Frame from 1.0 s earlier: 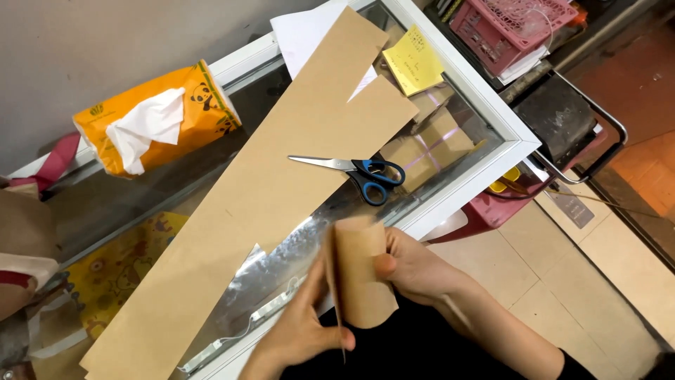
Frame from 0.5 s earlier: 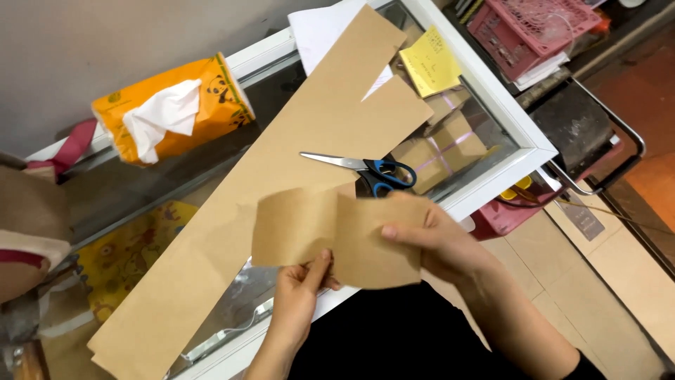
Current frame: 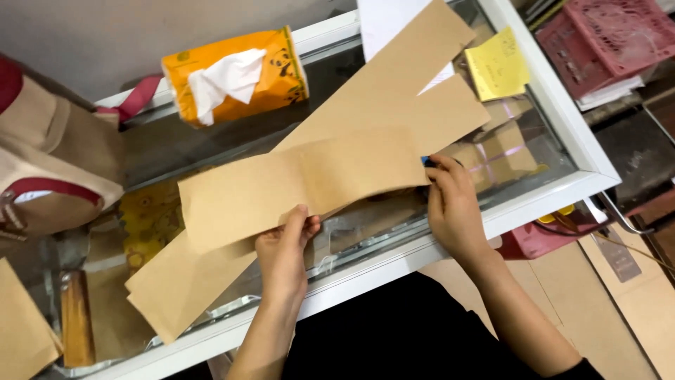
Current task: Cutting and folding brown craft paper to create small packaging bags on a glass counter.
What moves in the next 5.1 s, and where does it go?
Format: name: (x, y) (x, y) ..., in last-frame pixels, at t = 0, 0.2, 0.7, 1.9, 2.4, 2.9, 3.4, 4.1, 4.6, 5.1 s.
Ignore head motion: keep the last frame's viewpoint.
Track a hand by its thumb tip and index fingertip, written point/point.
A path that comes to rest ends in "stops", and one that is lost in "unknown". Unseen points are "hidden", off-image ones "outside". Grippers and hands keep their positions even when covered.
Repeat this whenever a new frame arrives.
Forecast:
black and blue scissors: (426, 161) (422, 165) (429, 171) (339, 228) (342, 230) (344, 227) (341, 226) (335, 223) (331, 222) (334, 217)
small brown paper piece: (304, 185) (301, 185) (278, 171) (296, 173) (299, 174) (300, 171) (300, 170) (292, 166) (293, 165) (297, 170)
left hand: (305, 209)/(305, 212) (294, 212)/(292, 213) (286, 198)/(279, 197) (307, 193)/(281, 184) (312, 193)/(285, 183) (314, 191)/(289, 182) (312, 191)/(288, 184) (305, 187)/(281, 179) (298, 177)/(277, 175) (309, 181)/(293, 183)
right hand: (438, 183)/(425, 172) (435, 192)/(425, 173) (440, 207)/(448, 196) (364, 245)/(353, 266) (369, 248)/(356, 269) (367, 244)/(358, 263) (364, 243)/(352, 266) (354, 243)/(352, 259) (351, 245)/(349, 259) (350, 239)/(347, 254)

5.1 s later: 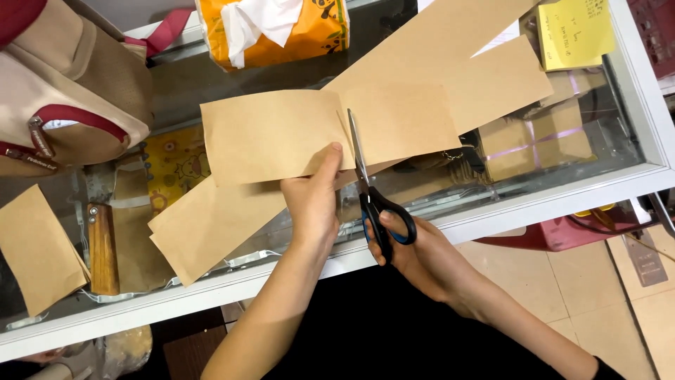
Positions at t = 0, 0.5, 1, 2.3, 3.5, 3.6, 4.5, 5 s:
black and blue scissors: (365, 188) (362, 191) (363, 188) (435, 158) (564, 130) stops
small brown paper piece: (329, 132) (329, 132) (281, 138) (283, 130) (456, 173) (455, 173) (453, 172) (455, 158)
left hand: (342, 146)/(324, 146) (338, 147)/(321, 148) (343, 151)/(325, 149) (336, 164)/(319, 152) (429, 189)/(426, 125) (430, 186)/(427, 127) (421, 189)/(432, 124) (399, 171)/(400, 136)
right hand: (379, 212)/(374, 228) (373, 219)/(372, 228) (378, 210)/(372, 223) (427, 195)/(431, 200) (494, 168)/(515, 145) (492, 168)/(515, 144) (463, 180)/(494, 123) (507, 158)/(523, 160)

